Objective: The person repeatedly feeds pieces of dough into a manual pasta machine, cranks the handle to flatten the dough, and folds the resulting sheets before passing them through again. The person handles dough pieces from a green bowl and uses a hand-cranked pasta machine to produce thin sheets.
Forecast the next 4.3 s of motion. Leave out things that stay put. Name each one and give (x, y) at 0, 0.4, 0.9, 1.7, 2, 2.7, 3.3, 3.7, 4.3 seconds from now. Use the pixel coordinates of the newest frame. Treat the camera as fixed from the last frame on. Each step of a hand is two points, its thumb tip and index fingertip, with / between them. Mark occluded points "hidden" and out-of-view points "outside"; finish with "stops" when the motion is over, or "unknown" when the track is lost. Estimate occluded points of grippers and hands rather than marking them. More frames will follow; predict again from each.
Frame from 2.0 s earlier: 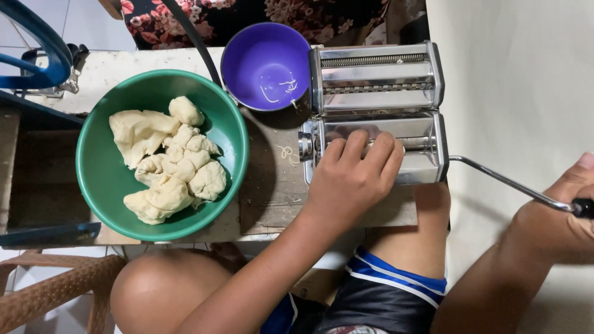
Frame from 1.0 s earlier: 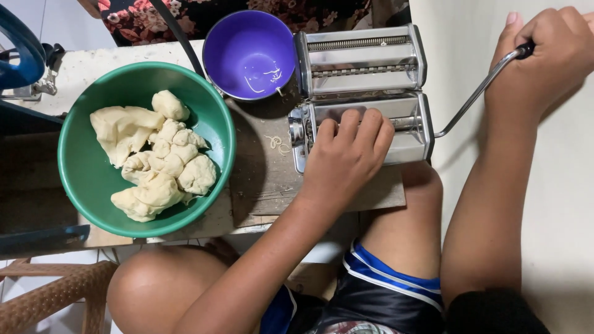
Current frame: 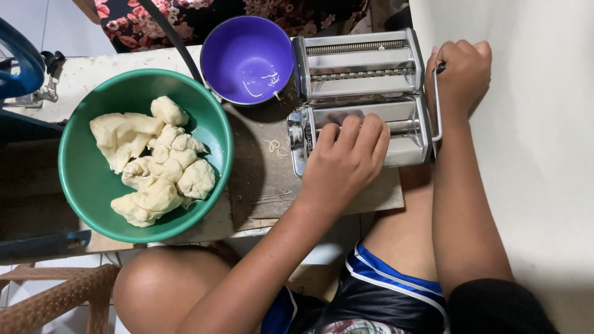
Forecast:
metal crank handle with black grip: (437, 102) (438, 102) (437, 139) (501, 143) (451, 87) (432, 109) stops
left hand: (375, 124)/(373, 130) (373, 123)/(372, 130) (371, 130)/(369, 131) (367, 131)/(370, 137) (371, 129)/(372, 143) (373, 126)/(374, 134) (370, 126)/(372, 136) (371, 127)/(373, 140) (369, 131)/(369, 147)
right hand: (444, 49)/(443, 70) (439, 55)/(445, 76) (426, 124)/(427, 132) (560, 107)/(544, 148) (469, 51)/(456, 49) outside outside outside outside

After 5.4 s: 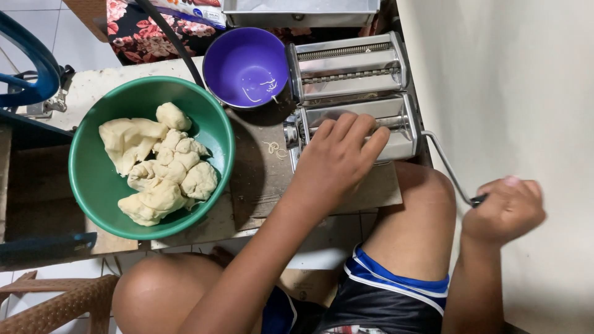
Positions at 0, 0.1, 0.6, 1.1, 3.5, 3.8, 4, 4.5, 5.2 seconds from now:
metal crank handle with black grip: (450, 170) (471, 162) (424, 136) (425, 140) (425, 140) (425, 140) (425, 140) (425, 140) (448, 168)
flattened dough sheet: hidden hidden hidden hidden (368, 94) (369, 93) (370, 91) (372, 88) (358, 87)
left hand: (371, 141)/(376, 131) (376, 158)/(373, 126) (332, 159)/(328, 148) (332, 155)/(330, 148) (349, 171)/(360, 156) (321, 158)/(330, 150) (317, 132)/(311, 111) (363, 49)/(354, 69) (355, 62)/(336, 44)
right hand: (508, 187)/(476, 191) (580, 162)/(515, 173) (415, 102)/(418, 125) (367, 171)/(374, 178) unknown

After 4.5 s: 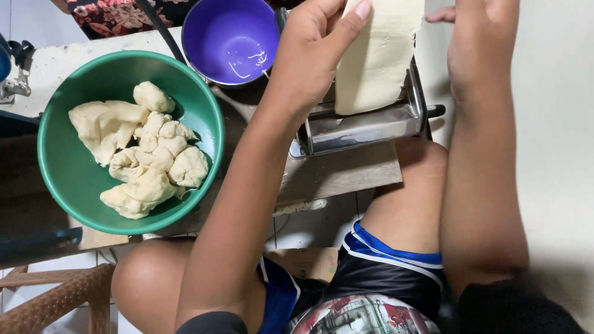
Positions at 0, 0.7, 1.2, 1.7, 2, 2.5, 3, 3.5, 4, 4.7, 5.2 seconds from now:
metal crank handle with black grip: (429, 109) (450, 143) (472, 77) (429, 110) (462, 144) (425, 83) (459, 144) (428, 72) (460, 144) (425, 110) (435, 127)
flattened dough sheet: (379, 54) (360, 54) (347, 29) (352, 34) (355, 42) (359, 57) (382, 78) (378, 112) (373, 148) (373, 148) hidden
left hand: (367, 7)/(355, 33) (355, 26)/(333, 4) (411, 96)/(381, 41) (407, 96)/(368, 39) (405, 98)/(369, 41) (408, 105)/(372, 50) (405, 102)/(373, 51) (396, 102)/(372, 59) (367, 81)/(373, 51) (371, 98)/(374, 66) (371, 97)/(383, 68)
right hand: outside (513, 167)/(473, 178) outside/(529, 32) (420, 139)/(422, 141) (549, 156)/(493, 172) (440, 12)/(433, 52) (535, 155)/(487, 172) outside/(445, 32) (538, 159)/(487, 174) (427, 143)/(430, 147) (351, 157)/(367, 142)

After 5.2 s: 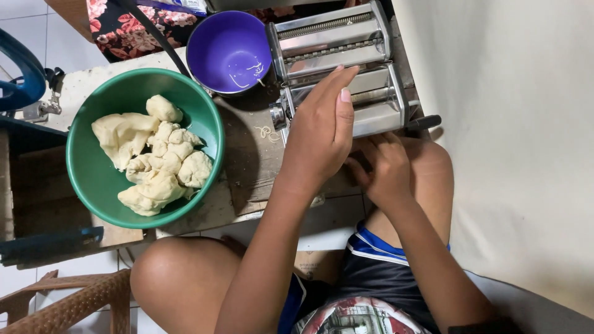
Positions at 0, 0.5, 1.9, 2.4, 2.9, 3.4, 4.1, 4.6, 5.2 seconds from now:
flattened dough sheet: hidden hidden (325, 56) (347, 95) (369, 89) (331, 88) (331, 79) (340, 56) (346, 62)
left hand: (343, 94)/(356, 68) (342, 93)/(357, 69) (331, 90)/(347, 63) (306, 68)/(347, 59) (368, 62)/(364, 61) (304, 68)/(303, 61) (314, 76)/(313, 65) (325, 91)/(317, 66) (317, 94)/(308, 78)
right hand: (342, 155)/(356, 140) (337, 153)/(344, 148) outside/(348, 0) (374, 125)/(368, 128) (393, 137)/(409, 99) (371, 103)/(372, 100) (367, 103)/(373, 80) (362, 49)/(369, 51) (370, 51)/(376, 49)

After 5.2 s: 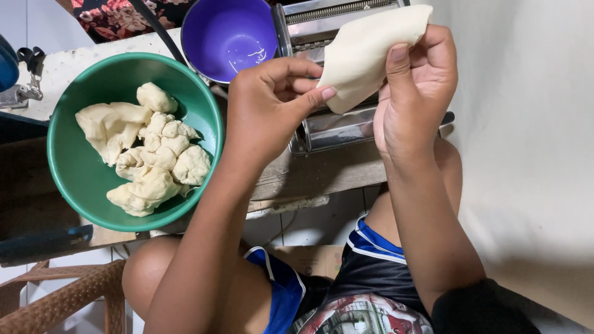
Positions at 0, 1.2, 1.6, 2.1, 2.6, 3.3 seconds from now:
flattened dough sheet: (369, 56) (341, 76) (350, 68) (353, 69) (351, 51) (349, 50)
left hand: (332, 91)/(323, 73) (316, 55)/(286, 40) (312, 102)/(295, 23) (345, 74)/(334, 77) (324, 20)/(321, 52) (305, 19)/(315, 47)
right hand: (400, 45)/(404, 42) (364, 69)/(368, 58) (409, 33)/(412, 22) (352, 10)/(368, 17) (364, 14)/(361, 29) (393, 5)/(391, 23)

